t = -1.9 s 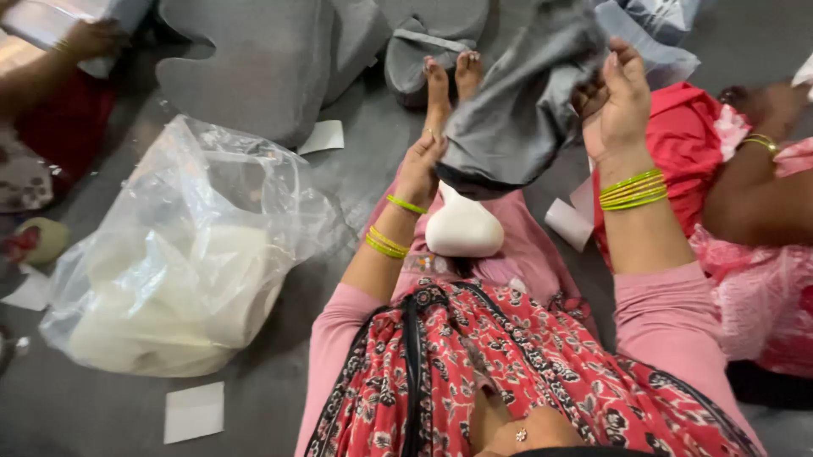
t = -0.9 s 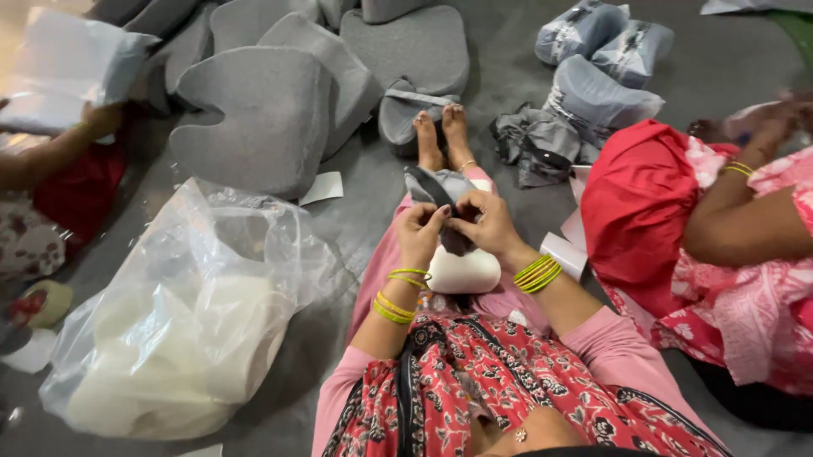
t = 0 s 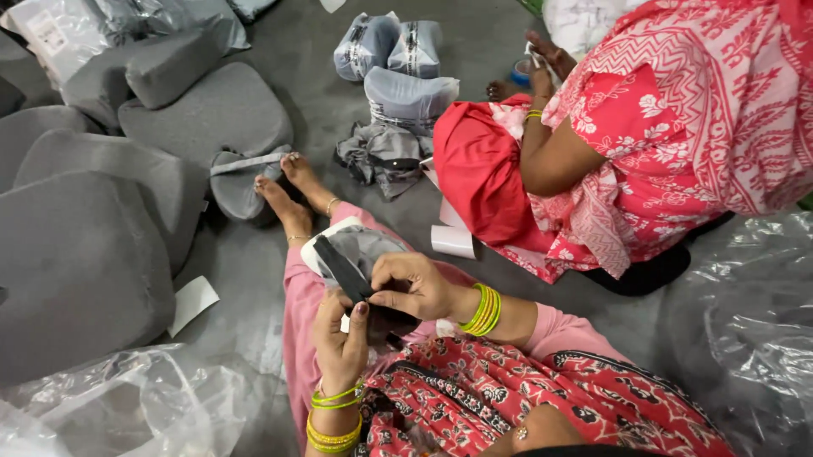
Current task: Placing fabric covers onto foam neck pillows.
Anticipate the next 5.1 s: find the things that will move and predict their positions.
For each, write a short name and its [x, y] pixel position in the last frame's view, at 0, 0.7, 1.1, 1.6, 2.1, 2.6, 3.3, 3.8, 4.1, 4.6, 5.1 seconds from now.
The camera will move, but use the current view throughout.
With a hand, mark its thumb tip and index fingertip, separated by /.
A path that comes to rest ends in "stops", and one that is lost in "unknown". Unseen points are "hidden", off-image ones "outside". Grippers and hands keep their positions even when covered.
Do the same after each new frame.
grey fabric pillow cover: [362, 267] [362, 276] [372, 286] [379, 286] [381, 299] [334, 270] [339, 314] [298, 277] [326, 300] [320, 302] [326, 313]
left hand: [364, 304]/[361, 308] [376, 305]/[368, 317] [367, 310]/[360, 322] [330, 315]/[325, 316] [349, 328]/[352, 314] [363, 306]/[359, 299] [329, 270]/[332, 265] [311, 221]/[330, 222] [352, 268]/[358, 273] [321, 321]/[323, 307] [250, 325]/[251, 320]
right hand: [374, 301]/[379, 293] [380, 298]/[391, 296] [397, 271]/[401, 271] [418, 248]/[415, 248] [397, 272]/[408, 257] [365, 377]/[350, 377] [365, 296]/[355, 279] [366, 325]/[354, 295] [357, 288]/[354, 277] [364, 300]/[359, 267] [396, 281]/[372, 279]

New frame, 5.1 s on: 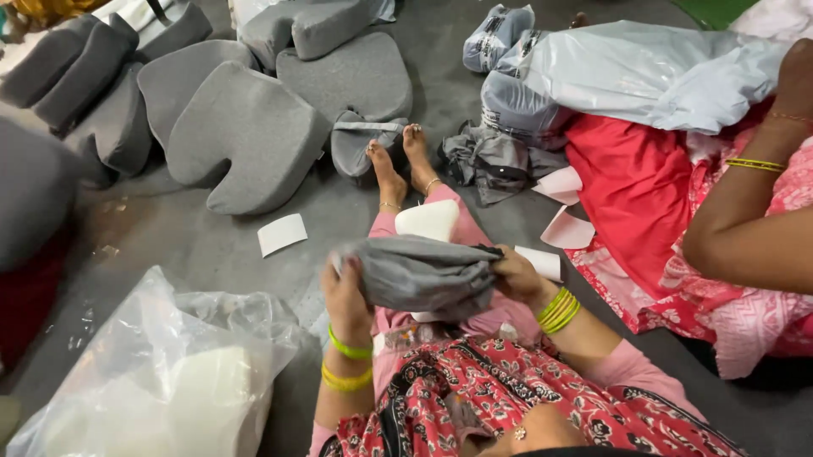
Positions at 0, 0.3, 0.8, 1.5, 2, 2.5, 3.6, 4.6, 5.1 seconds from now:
grey fabric pillow cover: [419, 275] [449, 253] [447, 262] [440, 259] [460, 244] [485, 235] [480, 243] [395, 255] [412, 226]
left hand: [356, 262]/[357, 259] [400, 257]/[387, 243] [421, 284]/[426, 267] [477, 313]/[488, 305] [448, 280]/[434, 260] [439, 343]/[442, 303] [424, 287]/[417, 264] [325, 208]/[320, 193] [384, 260]/[379, 246]
right hand: [489, 270]/[467, 260] [491, 259]/[477, 237] [453, 308]/[444, 270] [459, 274]/[448, 258] [496, 240]/[471, 234] [501, 233]/[477, 226] [492, 212]/[470, 195] [453, 247]/[436, 237] [445, 210]/[426, 196]

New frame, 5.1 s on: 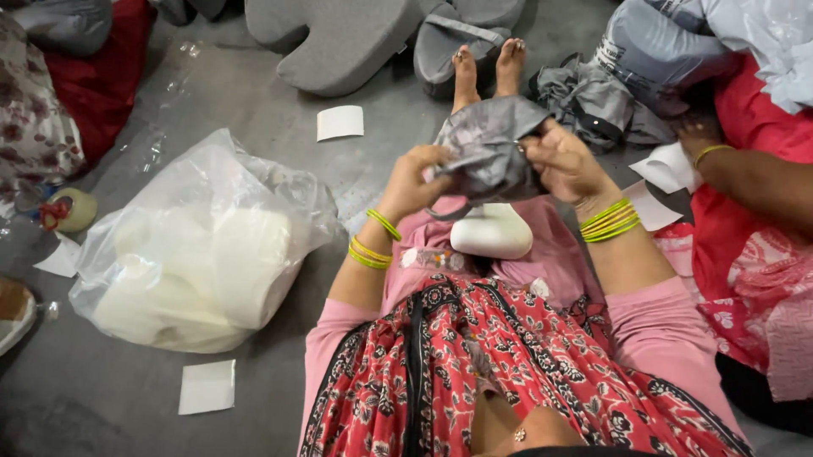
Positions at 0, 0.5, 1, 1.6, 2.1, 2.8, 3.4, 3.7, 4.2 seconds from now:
grey fabric pillow cover: [489, 150] [470, 169] [491, 158] [499, 176] [380, 160] [443, 164] [486, 166] [495, 187] [515, 195]
white foam neck pillow: [490, 218] [490, 218] [490, 218] [490, 218] [502, 187] [497, 139] stops
left hand: [448, 179]/[446, 163] [407, 97]/[411, 109] [460, 137]/[457, 107] [431, 161]/[429, 158] [347, 134]/[349, 127] [408, 105]/[406, 117] [430, 139]/[436, 127] [470, 177]/[468, 154] [508, 213]/[519, 192]
right hand: [534, 140]/[516, 120] [527, 187]/[524, 172] [519, 142]/[501, 110] [593, 145]/[574, 117] [511, 222]/[493, 177] [479, 160]/[478, 135] [530, 127]/[536, 117] [543, 150]/[541, 145] [542, 180]/[527, 148]

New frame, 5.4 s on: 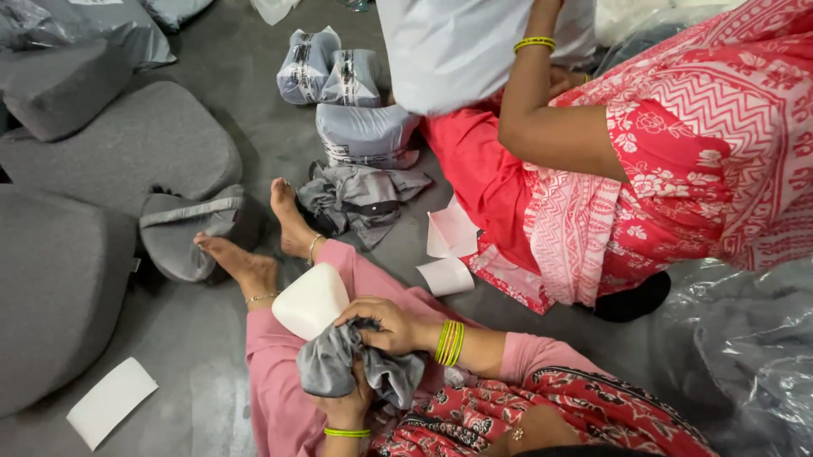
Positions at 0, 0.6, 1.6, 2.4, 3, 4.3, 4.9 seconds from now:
grey fabric pillow cover: [358, 363] [356, 364] [354, 365] [337, 354] [314, 339] [334, 357] [318, 346]
left hand: [356, 349]/[338, 331] [356, 352]/[336, 334] [354, 350]/[335, 332] [278, 364]/[283, 343] [252, 356]/[258, 342] [296, 388]/[304, 371] [255, 339]/[266, 332]
right hand: [356, 338]/[339, 324] [353, 338]/[340, 325] [352, 339]/[337, 325] [345, 317]/[335, 299] [334, 293]/[324, 272] [340, 277]/[330, 266] [340, 324]/[335, 316]

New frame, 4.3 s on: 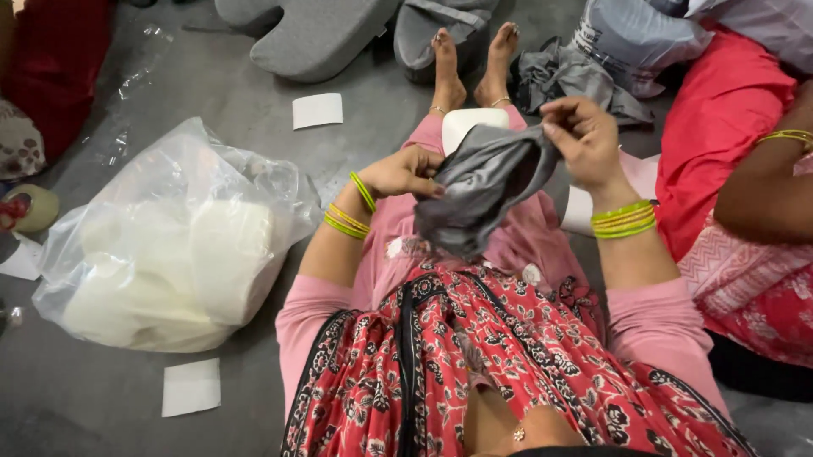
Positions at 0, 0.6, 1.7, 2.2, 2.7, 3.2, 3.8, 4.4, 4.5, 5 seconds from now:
grey fabric pillow cover: [483, 188] [480, 168] [490, 172] [494, 124] [535, 118] [528, 102] [516, 118] [511, 195] [508, 204] [490, 188]
left hand: [440, 186]/[453, 180] [448, 120]/[457, 123] [486, 188]/[479, 179] [502, 27]/[484, 40] [438, 145]/[477, 176] [443, 186]/[481, 149] [495, 170]/[505, 150] [498, 190]/[511, 168] [501, 191]/[514, 172] [459, 182]/[472, 157]
right hand: [544, 126]/[543, 110] [508, 167]/[505, 160] [477, 236]/[513, 176] [593, 69]/[571, 30] [581, 17]/[570, 22] outside/[606, 18] [569, 53]/[563, 33] [531, 179]/[500, 114] [515, 205]/[474, 143] [543, 134]/[528, 145]

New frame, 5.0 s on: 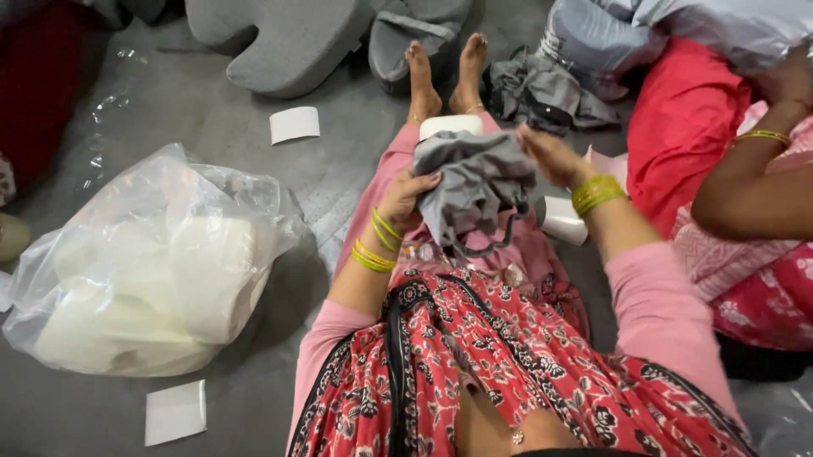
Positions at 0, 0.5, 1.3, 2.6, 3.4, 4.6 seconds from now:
grey fabric pillow cover: [473, 184] [488, 158] [470, 213] [475, 219] [495, 189] [479, 182]
left hand: [442, 180]/[454, 155] [419, 201]/[433, 193] [434, 183]/[463, 175] [475, 190]/[486, 186] [464, 218]/[471, 208] [423, 173]/[445, 171]
right hand: [522, 132]/[509, 144] [539, 120]/[535, 99] [494, 245]/[469, 194] [501, 228]/[479, 196] [514, 162]/[503, 153] [524, 174]/[500, 171]

